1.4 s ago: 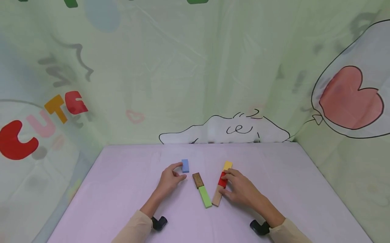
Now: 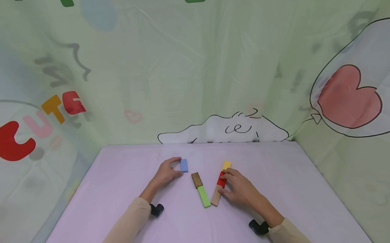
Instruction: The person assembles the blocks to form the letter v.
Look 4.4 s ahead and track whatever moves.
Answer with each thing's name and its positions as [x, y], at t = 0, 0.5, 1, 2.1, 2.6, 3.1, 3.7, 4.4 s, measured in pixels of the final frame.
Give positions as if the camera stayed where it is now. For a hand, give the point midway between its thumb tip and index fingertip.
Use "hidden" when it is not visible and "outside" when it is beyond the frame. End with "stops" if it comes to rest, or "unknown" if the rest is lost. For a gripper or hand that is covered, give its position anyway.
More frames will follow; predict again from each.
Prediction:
light blue block: [184, 165] [184, 165] [182, 163] [192, 164] stops
left hand: [191, 166] [191, 166] [190, 163] [199, 164] [200, 166] stops

